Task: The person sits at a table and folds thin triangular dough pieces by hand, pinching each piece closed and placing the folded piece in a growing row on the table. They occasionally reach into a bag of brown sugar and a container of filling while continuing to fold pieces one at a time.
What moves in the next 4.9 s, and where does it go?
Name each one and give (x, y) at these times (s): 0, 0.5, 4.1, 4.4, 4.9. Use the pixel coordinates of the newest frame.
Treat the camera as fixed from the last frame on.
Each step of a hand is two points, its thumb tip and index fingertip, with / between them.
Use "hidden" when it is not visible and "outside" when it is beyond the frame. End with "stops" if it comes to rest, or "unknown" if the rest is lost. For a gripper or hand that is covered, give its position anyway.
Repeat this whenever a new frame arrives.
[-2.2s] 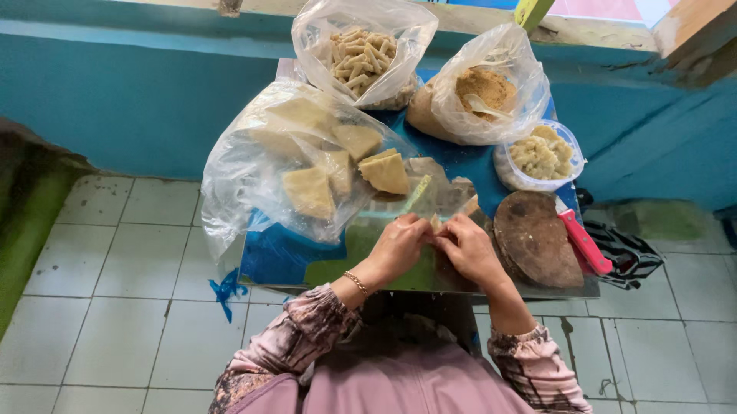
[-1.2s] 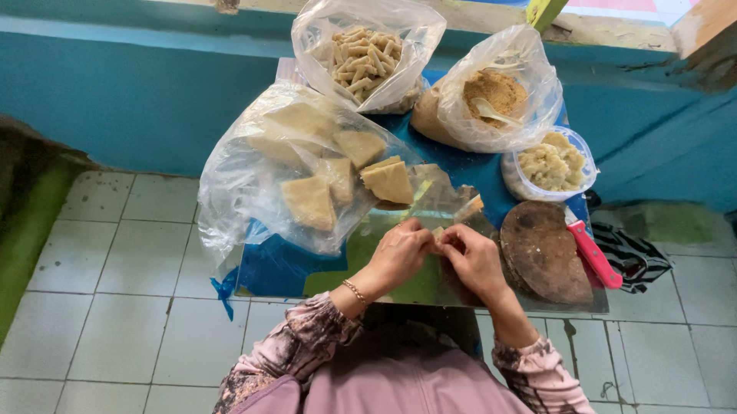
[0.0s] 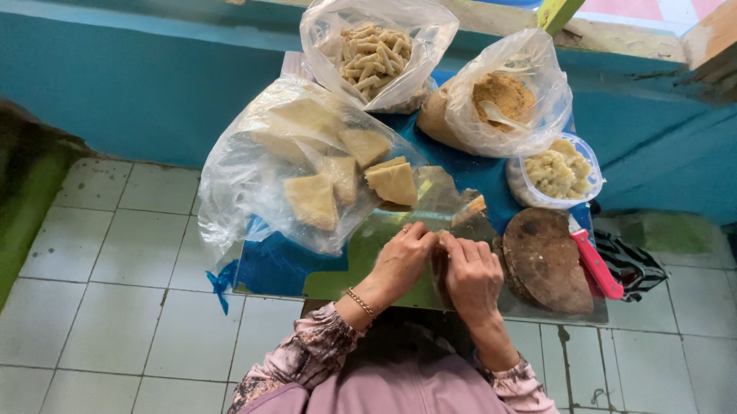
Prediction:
left hand: (423, 251)/(430, 244) (428, 239)/(431, 227) (410, 231)/(406, 222) stops
right hand: (450, 251)/(444, 237) (438, 250)/(444, 215) unknown

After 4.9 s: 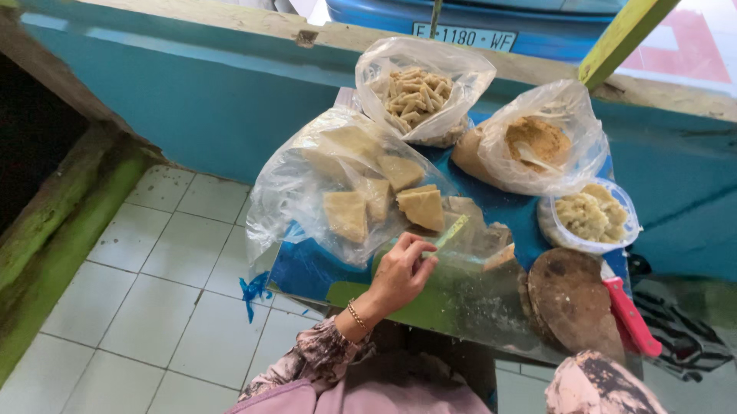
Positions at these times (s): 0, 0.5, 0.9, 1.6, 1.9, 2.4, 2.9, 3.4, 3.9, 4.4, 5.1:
thin triangular dough wrapper: hidden hidden hidden (434, 199) (462, 198) (476, 240) (497, 241) (463, 247) stops
thin triangular dough wrapper: hidden hidden hidden hidden hidden hidden (433, 271) (445, 278) (470, 284) (465, 268) (470, 265)
left hand: (434, 260)/(433, 252) (408, 217)/(409, 198) (414, 204)/(410, 199) (413, 229)/(422, 212) (420, 227)/(423, 215) (450, 255)/(449, 244) (430, 264)/(434, 269) (438, 273)/(442, 269) (455, 282)/(453, 278) (448, 264)/(442, 260) (425, 254)/(436, 227)

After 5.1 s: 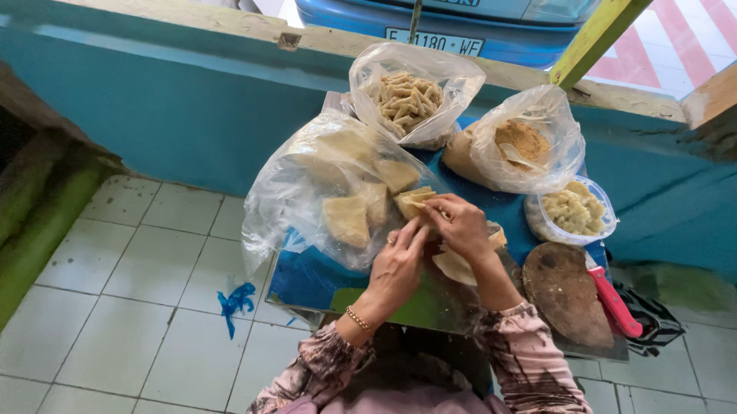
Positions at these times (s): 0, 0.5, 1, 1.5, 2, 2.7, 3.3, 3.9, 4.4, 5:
thin triangular dough wrapper: (426, 202) (453, 199) (452, 263) (453, 271) (463, 277) stops
thin triangular dough wrapper: hidden hidden (438, 257) (421, 257) (455, 290) (461, 301) stops
left hand: (415, 255)/(425, 228) (426, 240)/(431, 227) (425, 257)/(428, 259) (405, 257)/(408, 258) (444, 293)/(439, 291) (429, 291)/(439, 267) (419, 269)/(436, 246) (444, 273)/(460, 259) (432, 278)/(449, 262) (434, 279)/(451, 260)
right hand: (425, 207)/(425, 201) (456, 205)/(454, 201) (460, 263)/(461, 258) (445, 293)/(450, 281) (463, 294)/(466, 285) (537, 251)/(547, 228) (548, 238)/(561, 232) (537, 234)/(550, 225) (519, 237)/(514, 225) (491, 252)/(468, 231)

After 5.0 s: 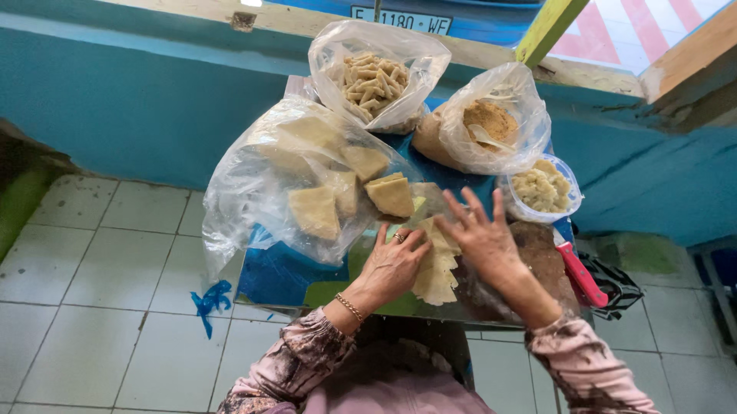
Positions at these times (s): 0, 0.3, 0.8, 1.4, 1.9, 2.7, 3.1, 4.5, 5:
thin triangular dough wrapper: (434, 227) (434, 227) (434, 227) (434, 227) (434, 227) (434, 227) (434, 227) (459, 208) (456, 220)
left hand: (411, 264)/(427, 244) (412, 264)/(427, 245) (418, 267)/(430, 251) (420, 302)/(427, 289) (424, 297)/(428, 291) (434, 268)/(427, 262) (437, 265)/(433, 261) (427, 247)/(437, 243) (419, 221)/(425, 216)
right hand: (466, 234)/(442, 213) (505, 212)/(508, 188) (525, 212)/(536, 198) (463, 271)/(433, 254) (480, 246)/(439, 236) (464, 224)/(444, 220) (526, 201)/(514, 188) (476, 211)/(467, 192) (467, 208)/(468, 201)

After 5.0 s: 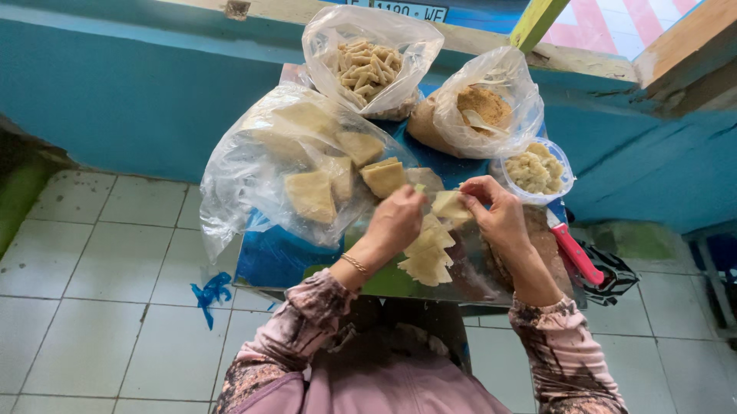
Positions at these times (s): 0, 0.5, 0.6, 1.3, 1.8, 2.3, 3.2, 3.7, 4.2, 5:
small plastic spoon: (478, 121) (478, 121) (478, 121) (478, 121) (478, 121) (491, 124) (511, 128) (447, 261) (445, 267) (501, 107)
thin triangular dough wrapper: (451, 205) (459, 203) (457, 207) (449, 217) (439, 214) stops
left hand: (416, 210)/(422, 204) (431, 223)/(433, 220) (432, 227)/(433, 224) (429, 220)/(438, 209) (420, 217)/(430, 209) (407, 284)/(409, 277) (406, 275)/(408, 270) (407, 277)/(415, 262) (414, 289)/(425, 275) (417, 284)/(423, 263)
right hand: (463, 195)/(464, 188) (475, 199)/(466, 183) (471, 202)/(461, 187) (435, 199)/(432, 190) (479, 134)/(478, 124) (481, 106)/(483, 107) (516, 119)/(517, 121) (464, 257)/(460, 252) (458, 270)/(454, 260) (503, 118)/(499, 109)

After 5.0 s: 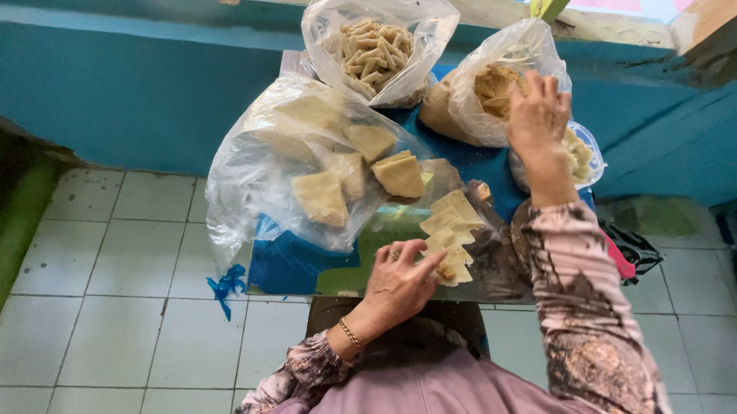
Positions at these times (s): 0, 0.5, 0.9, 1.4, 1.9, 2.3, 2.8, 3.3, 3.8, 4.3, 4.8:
small plastic spoon: (521, 85) (512, 103) stops
thin triangular dough wrapper: (453, 269) (442, 266) (442, 265) (441, 270) (437, 272) (436, 282) stops
left hand: (433, 277)/(439, 255) (418, 270)/(415, 260) (421, 270)/(418, 267) (426, 283)/(430, 272) (422, 286)/(430, 282) (429, 286)/(427, 279) (431, 295)/(430, 295) (432, 282)/(433, 280) (440, 291)/(434, 285) (437, 285)/(432, 280) (434, 291)/(432, 285)
right hand: (522, 96)/(517, 86) (462, 276)/(470, 271) (456, 276)/(462, 271) (445, 289)/(450, 269) (443, 290)/(440, 280) (442, 289)/(442, 282) (442, 293)/(446, 291) (447, 288)/(447, 287) (454, 292)/(457, 282) (450, 298)/(452, 283) (444, 290)/(447, 284)

